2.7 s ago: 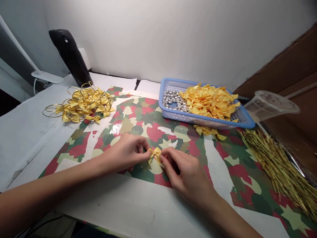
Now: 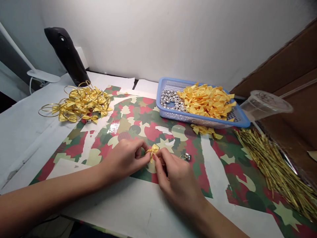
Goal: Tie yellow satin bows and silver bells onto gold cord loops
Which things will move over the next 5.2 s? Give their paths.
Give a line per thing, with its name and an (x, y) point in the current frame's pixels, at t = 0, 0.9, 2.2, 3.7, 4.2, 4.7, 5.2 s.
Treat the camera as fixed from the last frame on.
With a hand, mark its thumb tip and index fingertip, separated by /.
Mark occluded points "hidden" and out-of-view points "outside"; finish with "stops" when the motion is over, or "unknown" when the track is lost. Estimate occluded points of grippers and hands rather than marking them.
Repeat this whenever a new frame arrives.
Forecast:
yellow satin bow: (154, 150) (154, 149) (158, 151) (155, 151) (157, 157) (159, 155) (148, 140)
small silver bell: (188, 157) (188, 157) hidden (151, 153) (154, 159) (155, 157) (148, 145)
thin gold cord: (182, 157) (182, 156) hidden (163, 119) (164, 120) (154, 138) (153, 142)
left hand: (147, 152)/(145, 157) (146, 153)/(146, 158) (149, 152)/(151, 155) (145, 150)/(148, 151) (149, 156)/(151, 158) (149, 154)/(151, 156) (143, 143)/(142, 147)
right hand: (160, 158)/(154, 164) (160, 158)/(155, 164) (160, 144)/(158, 148) (189, 34)/(192, 50) (191, 39)/(194, 47) (150, 113)/(155, 119) (152, 148)/(150, 144)

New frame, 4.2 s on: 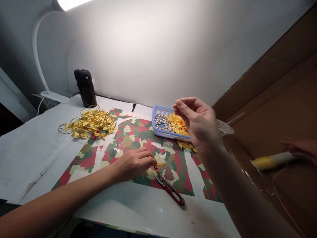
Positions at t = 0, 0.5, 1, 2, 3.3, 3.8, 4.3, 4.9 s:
yellow satin bow: (159, 164) (161, 162) (151, 152) (153, 149) (155, 147) (160, 157) (161, 163) (161, 169)
small silver bell: (156, 167) (157, 165) (151, 157) (152, 153) hidden (156, 164) (155, 172) (157, 177)
thin gold cord: (165, 138) (157, 150) (156, 153) (155, 153) (158, 150) (158, 150) hidden hidden
left hand: (154, 163)/(155, 165) (154, 162)/(156, 164) (148, 155)/(147, 158) (148, 151)/(149, 153) (150, 148)/(151, 151) (156, 158)/(156, 159) (156, 166)/(158, 163) (157, 171)/(156, 168)
right hand: (177, 102)/(178, 104) (154, 133)/(156, 137) (155, 157)/(155, 154) (161, 154)/(162, 155) (165, 144)/(167, 151) (165, 150)/(159, 144) (163, 157)/(162, 161) (162, 167)/(159, 164)

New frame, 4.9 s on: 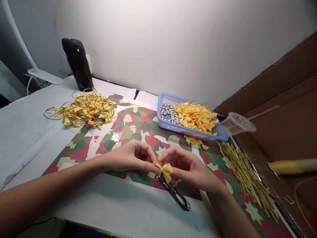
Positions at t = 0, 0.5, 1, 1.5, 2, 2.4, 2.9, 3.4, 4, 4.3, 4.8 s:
yellow satin bow: (164, 170) (161, 166) (161, 160) (161, 162) (157, 147) stops
small silver bell: (158, 177) (158, 172) (157, 169) (156, 167) (157, 154) (160, 153) (160, 151) (158, 150) (158, 153) (155, 155) (160, 151)
left hand: (159, 172)/(157, 168) (157, 168)/(159, 168) (156, 160)/(155, 161) (156, 160)/(152, 160) (156, 150)/(148, 151) (158, 150)/(147, 149) (157, 147)/(148, 149) (153, 148)/(148, 151) (153, 151)/(148, 154) (152, 152)/(149, 157) (159, 151)/(154, 151)
right hand: (165, 168)/(162, 163) (167, 158)/(163, 164) (166, 155)/(164, 159) (166, 150)/(166, 150) (161, 156)/(155, 153) (160, 155)/(166, 147) (158, 153)/(158, 152) (162, 149)/(160, 147) (161, 153)/(164, 152) (157, 157)/(165, 157) (164, 158)/(164, 162)

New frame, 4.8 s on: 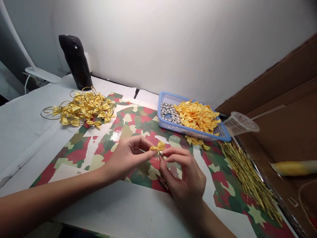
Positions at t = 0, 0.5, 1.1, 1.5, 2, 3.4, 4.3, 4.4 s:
yellow satin bow: (158, 147) (161, 147) (166, 163) (166, 165) (163, 169) (164, 161) (158, 148) (155, 142)
small silver bell: (160, 153) (161, 153) (164, 169) (163, 171) (159, 174) (158, 157) (151, 145) (148, 140)
thin gold cord: hidden (156, 159) hidden hidden hidden (180, 164) (174, 143) (174, 137)
left hand: (159, 152)/(155, 152) (160, 150)/(159, 150) (161, 162)/(164, 165) (161, 163)/(162, 166) (165, 167)/(159, 170) (160, 159)/(158, 160) (153, 146)/(156, 145) (150, 142)/(151, 139)
right hand: (165, 159)/(165, 164) (185, 148)/(183, 141) (172, 156)/(169, 159) (175, 157)/(165, 142) (171, 166)/(170, 171) (177, 150)/(180, 156) (188, 136)/(188, 142) (190, 135)/(190, 141)

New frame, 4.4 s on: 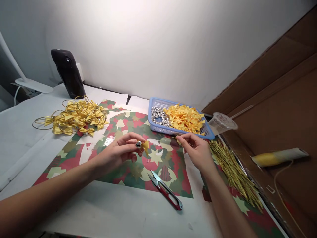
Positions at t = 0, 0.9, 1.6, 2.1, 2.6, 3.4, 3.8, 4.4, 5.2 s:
yellow satin bow: (145, 146) (137, 134) (144, 163) (145, 164) (145, 165) (139, 171) (137, 173) (136, 179) (137, 177)
small silver bell: (139, 144) hidden hidden hidden hidden hidden hidden hidden (138, 175)
thin gold cord: (163, 140) (165, 133) (167, 156) (168, 156) (168, 156) (161, 162) (158, 166) (141, 167) (137, 158)
left hand: (141, 146)/(141, 144) (138, 139)/(132, 135) (141, 163)/(146, 169) (141, 163)/(147, 169) (141, 161)/(144, 168) (143, 169)/(141, 175) (142, 166)/(143, 170) (139, 161)/(142, 163) (134, 144)/(138, 146)
right hand: (178, 137)/(179, 143) (206, 127)/(197, 132) (172, 141)/(173, 146) (204, 136)/(206, 133) (203, 136)/(205, 133) (232, 130)/(229, 129) (201, 144)/(196, 141) (142, 205)/(139, 175) (141, 166)/(141, 160)

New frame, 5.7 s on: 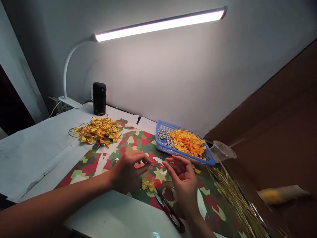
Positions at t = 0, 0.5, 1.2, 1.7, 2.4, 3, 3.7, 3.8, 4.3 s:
left hand: (149, 162)/(150, 166) (148, 162)/(148, 165) (149, 165)/(149, 172) (149, 165)/(150, 172) unknown
right hand: (167, 163)/(173, 158) (162, 167)/(161, 168) (161, 171)/(158, 171) (161, 171)/(158, 172) (161, 171)/(158, 173) (162, 169)/(159, 175) (162, 171)/(155, 174) stops

